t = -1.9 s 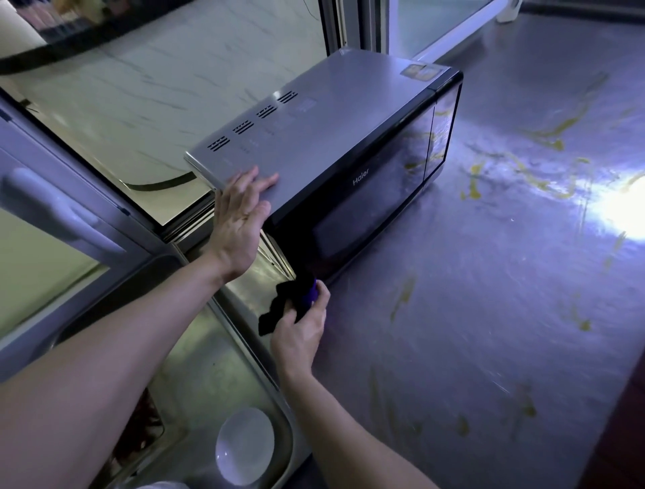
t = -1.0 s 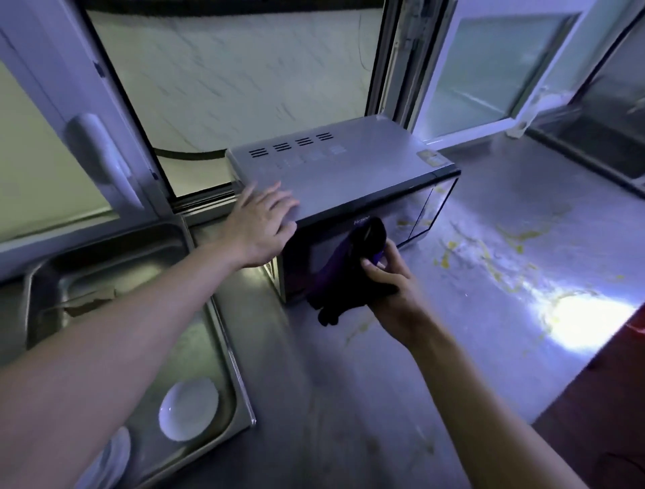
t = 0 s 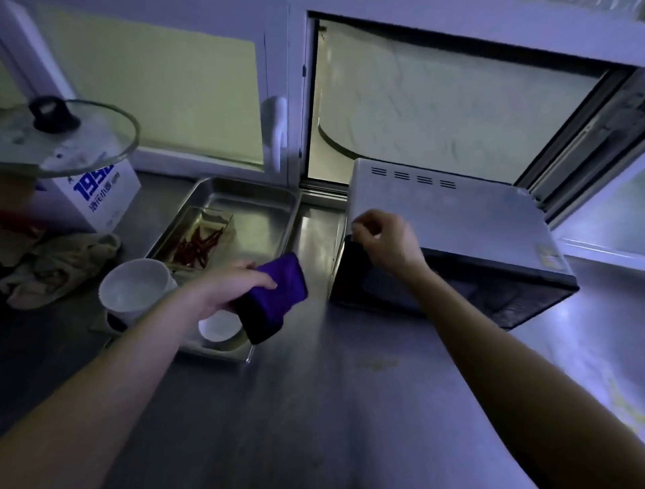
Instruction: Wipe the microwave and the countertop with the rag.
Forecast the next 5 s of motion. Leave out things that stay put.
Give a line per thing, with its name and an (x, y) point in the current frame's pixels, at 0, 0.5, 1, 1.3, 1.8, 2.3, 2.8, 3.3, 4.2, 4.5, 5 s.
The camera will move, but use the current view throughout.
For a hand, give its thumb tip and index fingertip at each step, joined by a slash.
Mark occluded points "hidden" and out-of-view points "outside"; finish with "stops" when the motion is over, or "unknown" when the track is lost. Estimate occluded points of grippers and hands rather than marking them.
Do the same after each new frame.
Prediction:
purple rag: (272, 294) (341, 260) (348, 260) (342, 238) (334, 248) (330, 261) (332, 246) (340, 208) (342, 217) (334, 225) (343, 173)
left hand: (279, 288)/(273, 277) (337, 252)/(335, 254) (348, 228)/(346, 234) (350, 239)/(337, 220) (337, 242)/(333, 235) (332, 258)/(329, 247) (338, 245)/(335, 230) (348, 209)/(345, 195) (342, 219)/(347, 216) (337, 230)/(337, 218) (350, 179)/(347, 165)
right hand: (355, 225)/(355, 226) (362, 217)/(363, 202) (361, 217)/(362, 201) (361, 210)/(361, 193) (366, 207)/(365, 192) (368, 209)/(365, 193) (366, 194)/(369, 180) (372, 193)/(375, 185) (359, 178)/(367, 161) stops

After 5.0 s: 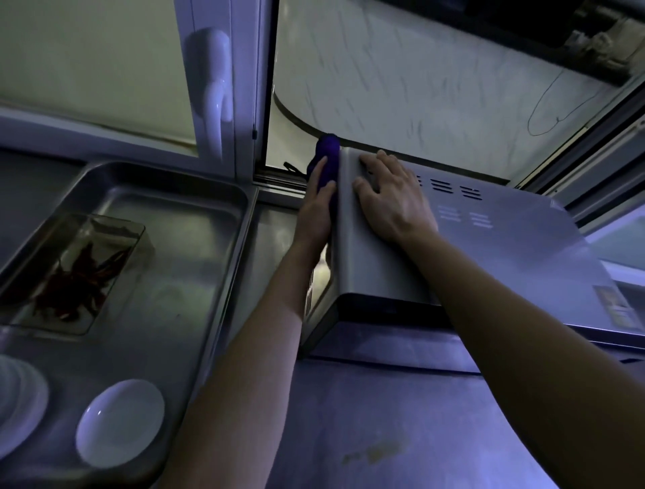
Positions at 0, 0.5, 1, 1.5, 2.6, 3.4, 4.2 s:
purple rag: (326, 169) (329, 213) (301, 338) outside outside outside outside
left hand: (337, 181)/(330, 156) (344, 234)/(336, 199) (300, 345)/(296, 315) outside outside outside outside
right hand: (358, 177)/(364, 153) (365, 184)/(365, 172) (392, 247)/(389, 222) outside outside outside outside

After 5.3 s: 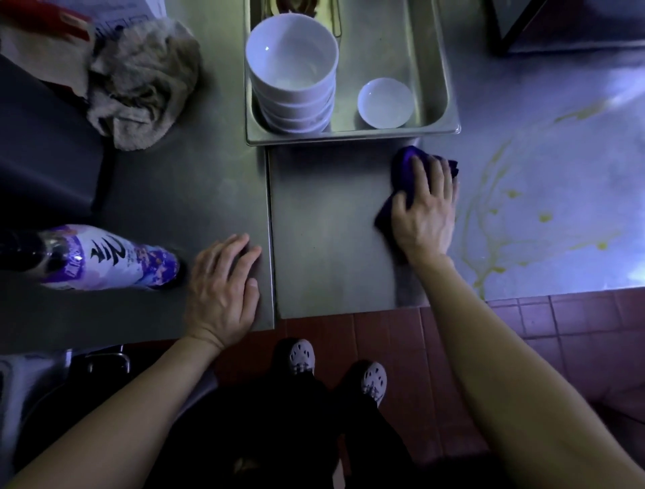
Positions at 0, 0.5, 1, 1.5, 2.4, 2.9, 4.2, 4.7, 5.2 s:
purple rag: (411, 187) (388, 202) (308, 257) (298, 274) (517, 254) (438, 249) (494, 168) (505, 182) (461, 185)
left hand: (250, 276)/(253, 245) (249, 276)/(253, 245) (248, 277)/(252, 246) (249, 276)/(252, 245) (348, 250)/(342, 229) (385, 245)/(362, 203) (369, 302)/(346, 190) (362, 293)/(344, 188) (272, 306)/(261, 193)
right hand: (406, 198)/(421, 162) (376, 218)/(391, 183) (304, 282)/(310, 239) (286, 286)/(289, 249) (517, 258)/(525, 224) (436, 266)/(422, 232) (469, 179)/(498, 144) (471, 194)/(509, 162) (428, 195)/(465, 163)

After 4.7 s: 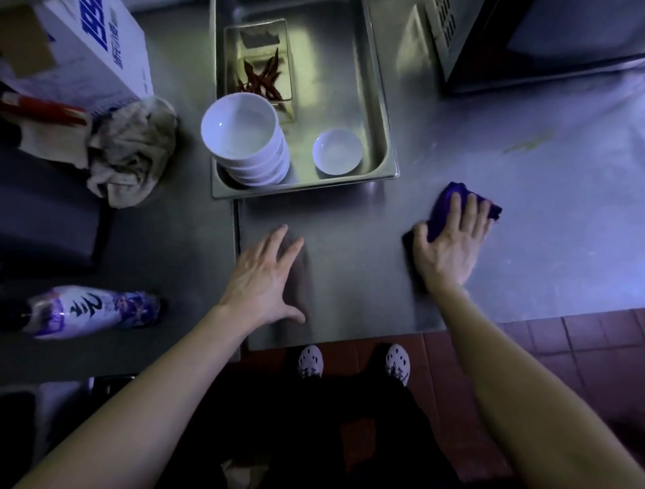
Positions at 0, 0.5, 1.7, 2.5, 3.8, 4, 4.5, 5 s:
purple rag: (453, 215) (410, 220) (306, 290) (451, 234) (403, 116) (401, 120) (395, 88) (412, 112)
left hand: (313, 327)/(297, 232) (235, 341)/(226, 240) (238, 300)/(251, 254) (394, 299)/(379, 199) (402, 296)/(374, 207) stops
right hand: (422, 227)/(456, 196) (381, 231)/(414, 200) (288, 311)/(296, 272) (449, 261)/(439, 218) (394, 135)/(390, 98) (392, 142)/(390, 104) (386, 109)/(383, 75) (402, 131)/(400, 94)

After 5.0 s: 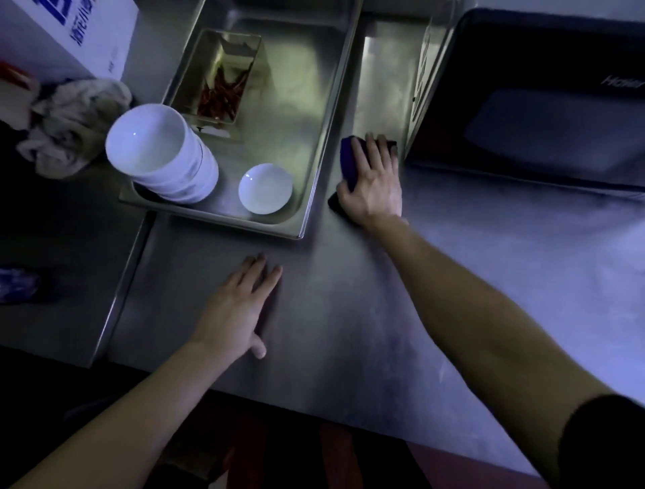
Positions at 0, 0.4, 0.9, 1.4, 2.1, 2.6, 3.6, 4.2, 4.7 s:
purple rag: (363, 169) (382, 298) (264, 316) (249, 346) (534, 418) (483, 371) (431, 286) (476, 257) (456, 222)
left hand: (271, 364)/(280, 261) (274, 364)/(281, 261) (190, 392)/(193, 295) (189, 391)/(194, 296) (354, 430)/(368, 317) (376, 403)/(373, 281) (379, 401)/(378, 281) (378, 396)/(376, 279) (378, 395)/(373, 279)
right hand: (344, 186)/(359, 146) (372, 320)/(377, 271) (257, 347)/(258, 293) (230, 368)/(240, 324) (506, 425)/(541, 386) (474, 398)/(475, 347) (425, 317)/(422, 266) (461, 276)/(468, 232) (438, 237)/(453, 195)

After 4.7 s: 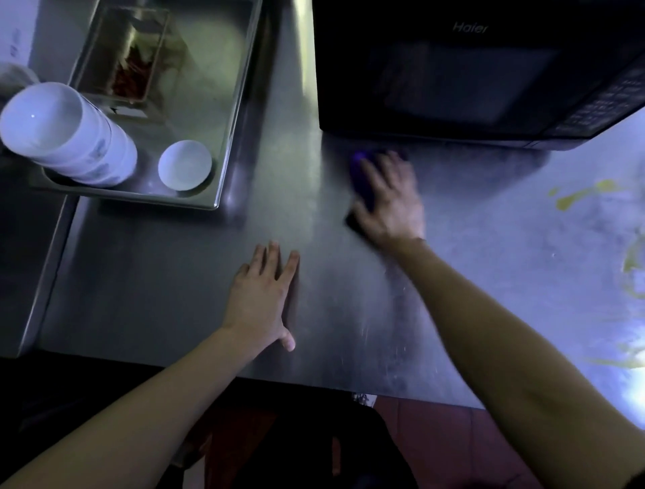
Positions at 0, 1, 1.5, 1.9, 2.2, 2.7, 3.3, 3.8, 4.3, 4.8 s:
purple rag: (373, 184) (339, 189) (404, 183) (518, 187) (522, 188) (512, 210) (575, 226) (576, 247) (581, 252) (580, 272)
left hand: (305, 351)/(294, 244) (309, 347)/(298, 240) (382, 317)/(373, 219) (381, 317)/(373, 219) (380, 317)/(373, 219) (384, 317)/(376, 218) (384, 316)/(375, 217) (381, 317)/(373, 220) (417, 395)/(417, 287) (417, 393)/(419, 285)
right hand: (358, 199)/(368, 158) (330, 209)/(329, 169) (386, 201)/(392, 164) (486, 197)/(514, 166) (503, 204)/(520, 166) (498, 230)/(509, 188) (542, 238)/(580, 198) (546, 261)/(579, 219) (555, 268)/(580, 222) (555, 289)/(578, 242)

